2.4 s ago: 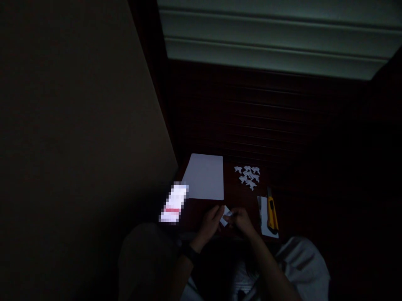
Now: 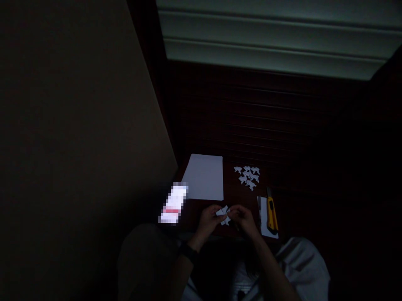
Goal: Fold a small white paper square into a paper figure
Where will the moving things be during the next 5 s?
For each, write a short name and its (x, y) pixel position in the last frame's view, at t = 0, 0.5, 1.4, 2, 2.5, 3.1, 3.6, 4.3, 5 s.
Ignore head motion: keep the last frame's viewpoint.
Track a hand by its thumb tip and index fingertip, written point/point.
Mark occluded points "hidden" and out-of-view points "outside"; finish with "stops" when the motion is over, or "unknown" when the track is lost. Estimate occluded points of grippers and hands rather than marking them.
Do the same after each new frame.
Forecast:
left hand: (227, 216)/(224, 210) (224, 214)/(221, 200) (223, 217)/(224, 210) (222, 213)/(222, 202) stops

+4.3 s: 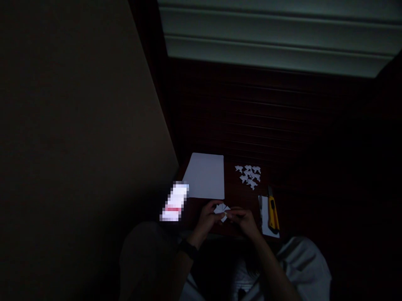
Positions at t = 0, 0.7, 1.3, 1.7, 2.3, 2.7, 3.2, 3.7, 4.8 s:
right hand: (230, 215)/(227, 213) (230, 215)/(226, 214) (231, 210)/(229, 215) (230, 212)/(228, 213) (229, 214)/(229, 214) (229, 214)/(228, 215) (230, 215)/(227, 212) (230, 215)/(227, 214) (232, 212)/(235, 210)

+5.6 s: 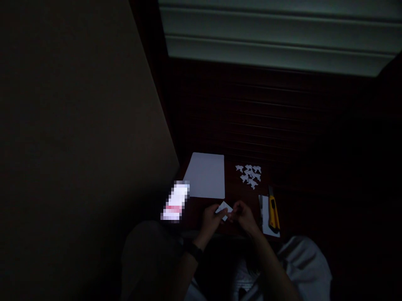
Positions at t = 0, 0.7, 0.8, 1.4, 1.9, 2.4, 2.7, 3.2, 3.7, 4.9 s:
right hand: (230, 214)/(236, 210) (232, 214)/(237, 212) (231, 214)/(236, 212) (229, 214)/(227, 212) (228, 212)/(227, 211) (230, 212)/(228, 212) (230, 211)/(228, 211) (233, 211)/(230, 210) (232, 211)/(231, 210) (231, 209)/(232, 207)

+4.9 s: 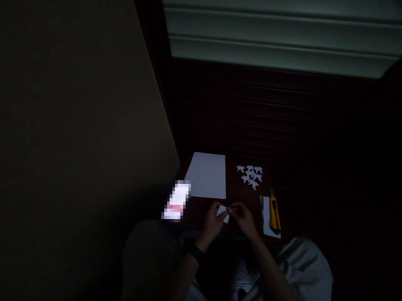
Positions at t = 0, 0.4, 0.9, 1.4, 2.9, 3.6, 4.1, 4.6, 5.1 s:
left hand: (227, 211)/(224, 208) (227, 211)/(225, 210) (225, 209)/(225, 210) (226, 211)/(227, 210) (228, 213)/(228, 212) (228, 212)/(227, 218) (226, 209)/(225, 214) (228, 211)/(227, 213) (227, 210)/(227, 208)
right hand: (232, 209)/(233, 207) (232, 211)/(231, 208) (231, 214)/(231, 208) (231, 217)/(231, 209) (229, 219)/(229, 209) (229, 218)/(230, 209) (228, 218)/(230, 210) (230, 219)/(231, 206) (235, 218)/(231, 211)

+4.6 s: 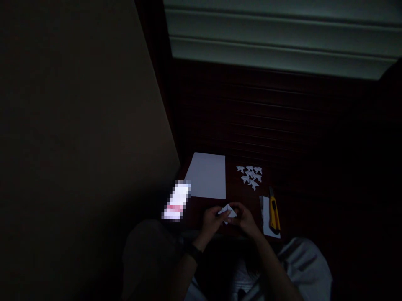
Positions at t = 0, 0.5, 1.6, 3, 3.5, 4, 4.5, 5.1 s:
left hand: (228, 211)/(227, 214) (227, 210)/(227, 209) (226, 214)/(225, 205) (227, 214)/(227, 211) (228, 214)/(227, 213) (228, 214)/(228, 216) (229, 217)/(228, 213) (224, 211)/(225, 202)
right hand: (230, 219)/(230, 206) (235, 218)/(231, 211) (232, 213)/(230, 213) (233, 213)/(231, 214) (234, 212)/(232, 214) (233, 212)/(232, 214) (232, 213)/(230, 213) (230, 213)/(228, 214)

